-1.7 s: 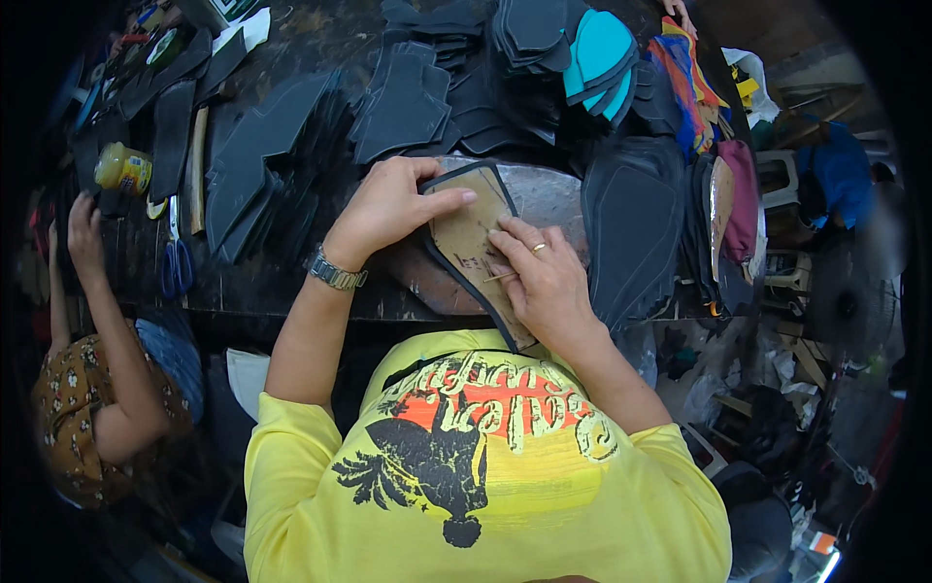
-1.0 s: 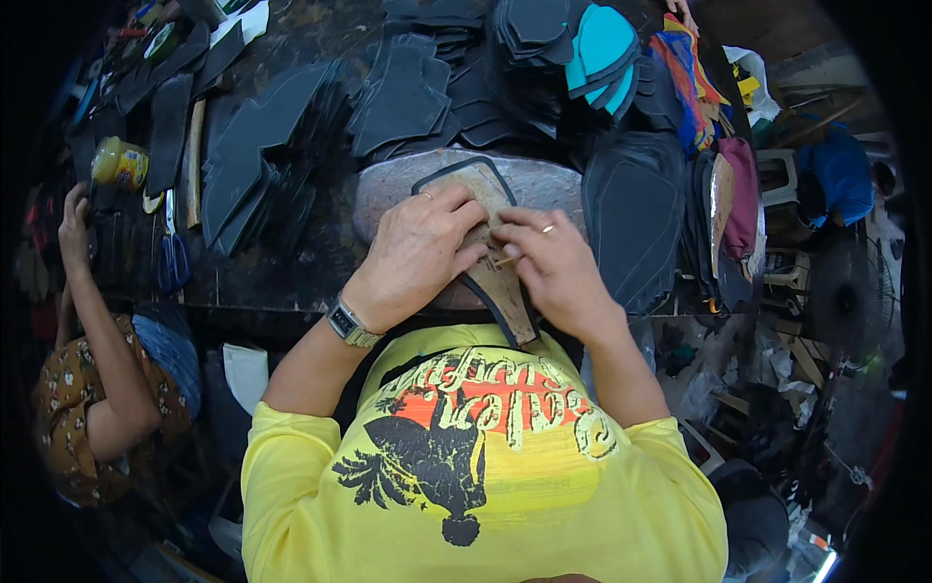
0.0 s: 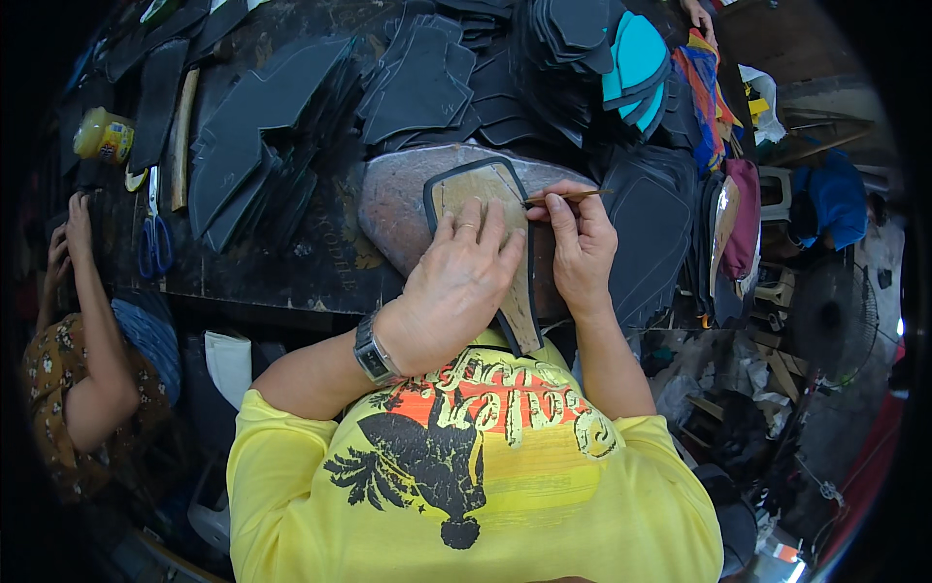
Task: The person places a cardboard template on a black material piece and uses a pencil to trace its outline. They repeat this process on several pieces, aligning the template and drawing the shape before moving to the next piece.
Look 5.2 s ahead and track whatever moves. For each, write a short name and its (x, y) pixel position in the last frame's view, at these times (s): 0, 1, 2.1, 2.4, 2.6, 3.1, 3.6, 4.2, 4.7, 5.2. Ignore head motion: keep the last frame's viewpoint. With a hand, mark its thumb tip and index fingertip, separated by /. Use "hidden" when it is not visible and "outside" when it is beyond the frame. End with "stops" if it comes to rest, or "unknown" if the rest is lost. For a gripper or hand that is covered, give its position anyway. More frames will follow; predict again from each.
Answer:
thin brown pencil: (562, 197) (563, 160) (483, 165) (516, 147) (487, 168) (481, 176) (472, 191) (466, 176) (519, 190) (523, 195)
left hand: (496, 277)/(514, 228) (492, 277)/(516, 224) (508, 313)/(514, 269) (509, 307)/(517, 263) (505, 310)/(514, 269) (499, 310)/(516, 267) (496, 312)/(513, 268) (497, 307)/(515, 257) stops
right hand: (549, 199)/(543, 190) (537, 161)/(530, 156) (466, 178)/(457, 168) (483, 160)/(475, 158) (464, 186)/(458, 181) (463, 191)/(455, 184) (457, 209)/(452, 202) (453, 189)/(448, 182) (499, 197)/(485, 196) (501, 201)/(486, 196)

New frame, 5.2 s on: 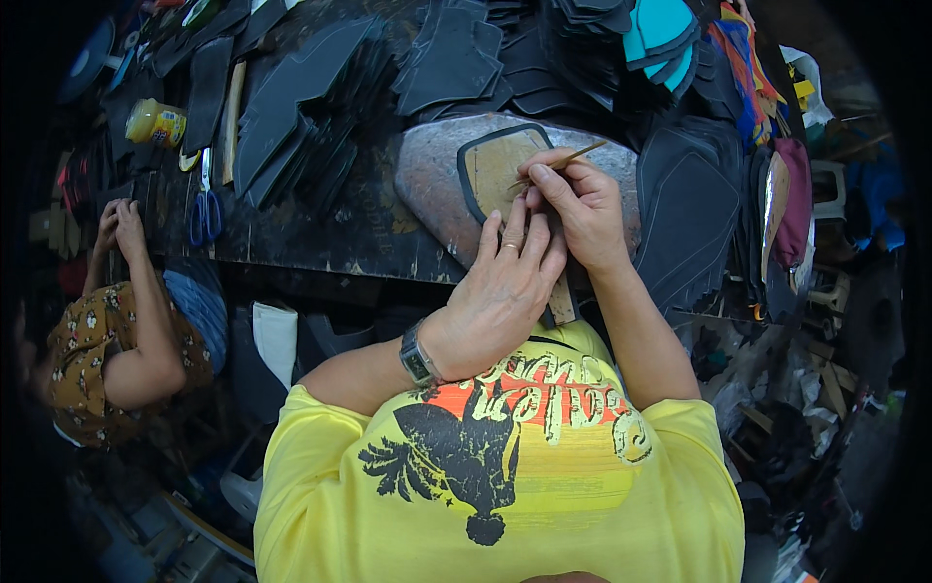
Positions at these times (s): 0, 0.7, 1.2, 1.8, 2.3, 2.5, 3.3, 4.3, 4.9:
thin brown pencil: (558, 163) (555, 164) (554, 165) (552, 166) (582, 156) (602, 141) (633, 170) (596, 166) (591, 187)
left hand: (536, 286)/(557, 227) (533, 285)/(556, 226) (538, 282)/(556, 225) (540, 283)/(556, 227) (543, 281)/(557, 228) (544, 279)/(557, 228) (517, 248)/(541, 224) (521, 245)/(542, 207) (520, 255)/(543, 208)
right hand: (535, 168)/(522, 165) (539, 169)/(526, 158) (539, 171)/(530, 157) (538, 173)/(527, 160) (588, 144)/(559, 148) (596, 142)/(569, 143) (634, 163)/(617, 157) (584, 176)/(575, 172) (575, 194)/(573, 181)

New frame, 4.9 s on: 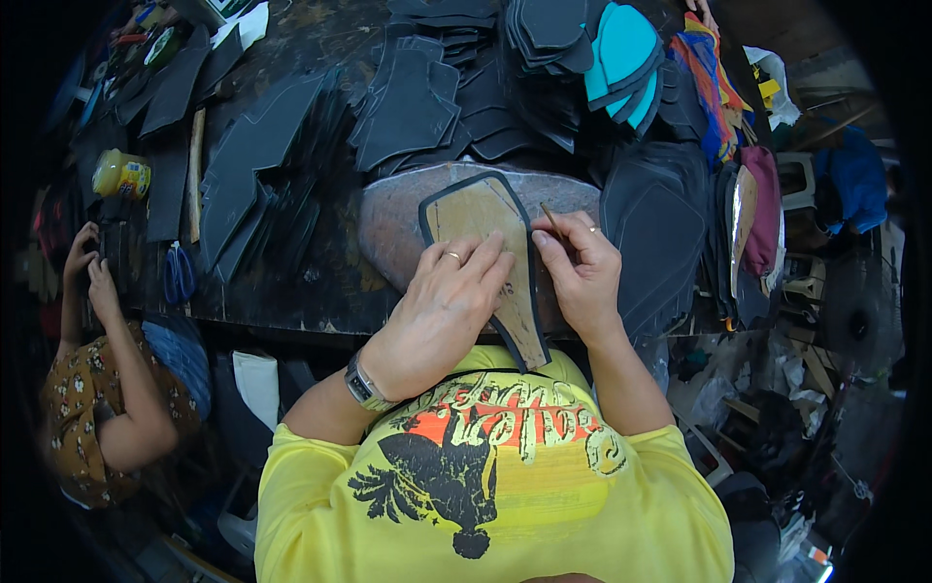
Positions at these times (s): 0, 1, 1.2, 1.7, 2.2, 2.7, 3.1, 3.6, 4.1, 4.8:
thin brown pencil: (555, 227) (517, 239) (520, 236) (521, 238) (538, 241) (523, 210) (491, 229) (491, 230) (490, 228) (501, 229)
left hand: (488, 301)/(508, 254) (475, 280)/(489, 243) (433, 236)/(450, 215) (457, 268)/(448, 201) (481, 288)/(450, 204) stops
right hand: (539, 236)/(537, 222) (524, 252)/(523, 230) (522, 253)/(524, 229) (521, 257)/(526, 223) (525, 253)/(529, 223) (513, 216)/(496, 224) (486, 225)/(474, 220) (484, 229)/(473, 223) (480, 229)/(469, 223) (495, 224)/(478, 221)

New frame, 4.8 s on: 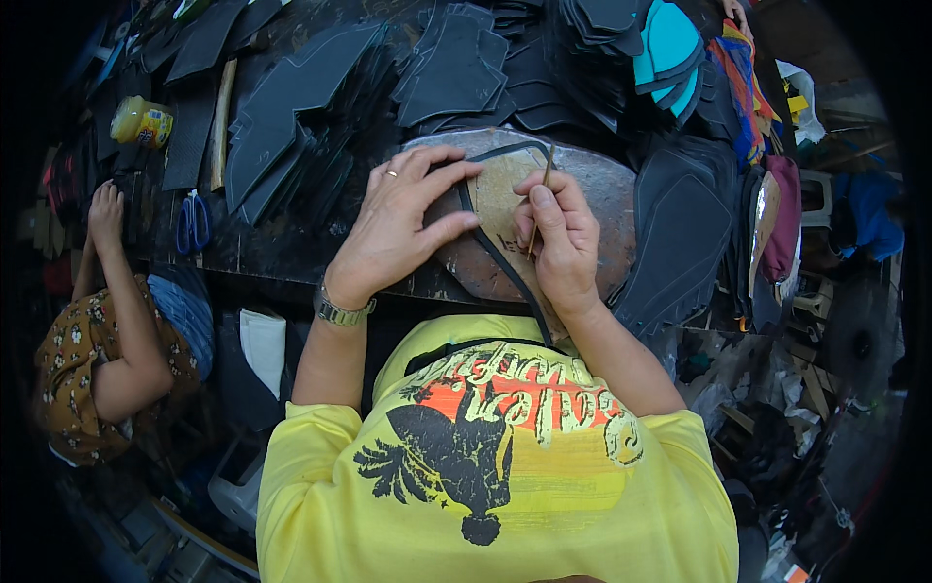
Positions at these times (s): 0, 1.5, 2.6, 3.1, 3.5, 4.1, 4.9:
thin brown pencil: (540, 198) (519, 200) (525, 199) (520, 203) (515, 206) (514, 207) (523, 210)
left hand: (470, 224)/(472, 164) (466, 191)/(474, 159) stops
right hand: (535, 192)/(517, 188) (504, 206)/(498, 193) (511, 205)/(507, 191) (505, 209)/(499, 196) (503, 210)/(497, 196) (502, 212)/(497, 198) (508, 212)/(504, 202)

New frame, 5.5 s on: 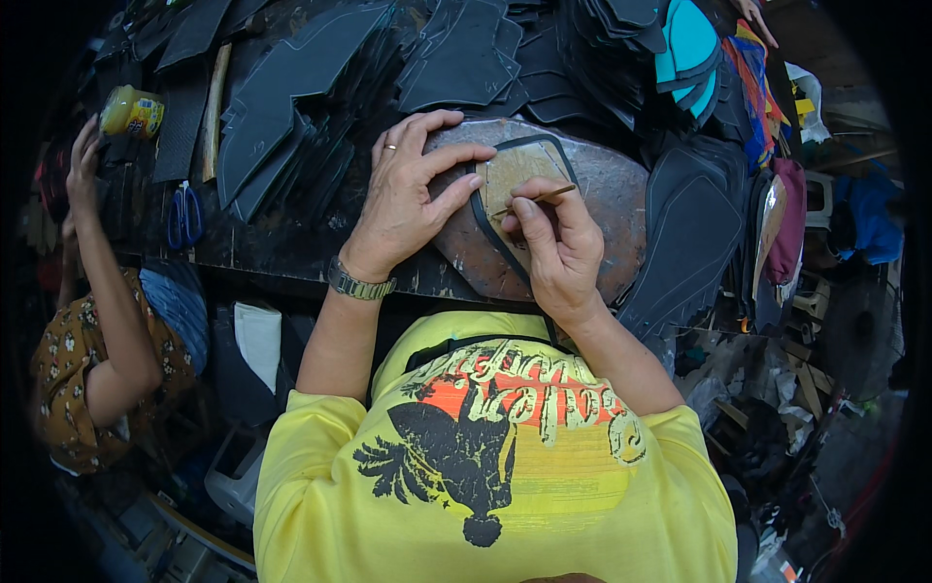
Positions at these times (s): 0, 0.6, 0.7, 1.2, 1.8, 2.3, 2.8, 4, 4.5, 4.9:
thin brown pencil: (534, 201) (529, 203) (530, 203) (530, 204) (527, 203) (525, 204) (509, 209) (617, 172) (589, 181) (617, 150)
right hand: (517, 208)/(512, 191) (514, 208)/(508, 193) (514, 208)/(508, 192) (516, 208)/(509, 193) (512, 207)/(506, 192) (511, 207)/(505, 193) (483, 214)/(486, 201) (598, 167)/(590, 169) (570, 186)/(573, 179) (600, 146)/(590, 152)

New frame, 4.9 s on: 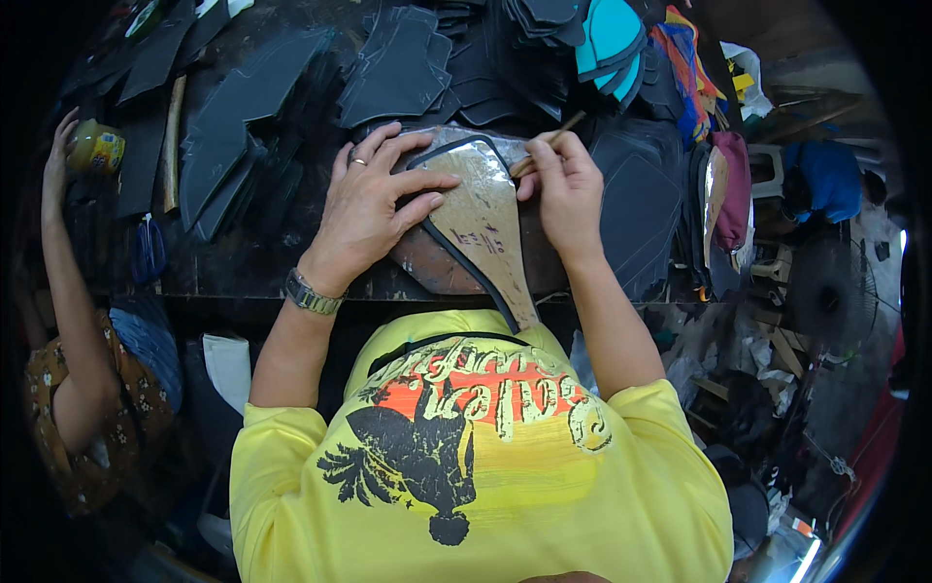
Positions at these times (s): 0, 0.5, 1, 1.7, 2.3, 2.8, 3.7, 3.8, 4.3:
brown cardboard template: (478, 217) (480, 215) (477, 215) (621, 176) (648, 175) (647, 172) (727, 196) (730, 199) (528, 244)
thin brown pencil: (549, 143) (657, 160) (511, 202) (653, 203) (683, 202) (683, 197) (753, 240) (760, 243) hidden
black sole-shaped material piece: (475, 217) (478, 213) (478, 218) (471, 213) (464, 198) (395, 182) (419, 55) stops
black sole-shaped material piece: (638, 208) (638, 208) (638, 208) hidden hidden hidden (625, 232) (624, 228) (497, 232)
left hand: (436, 201)/(450, 180) (435, 197)/(449, 175) (431, 206)/(426, 162) (449, 213)/(420, 153) (423, 160)/(426, 118) (341, 128)/(368, 104) (618, 175)/(631, 146) (624, 167)/(628, 148) (438, 171)/(436, 152)
right hand: (533, 142)/(524, 149) (658, 149)/(645, 142) (491, 230)/(520, 201) (627, 192)/(636, 180) (657, 191)/(663, 173) (657, 187)/(662, 172) (739, 219)/(740, 203) (748, 220)/(743, 211) (550, 231)/(557, 180)

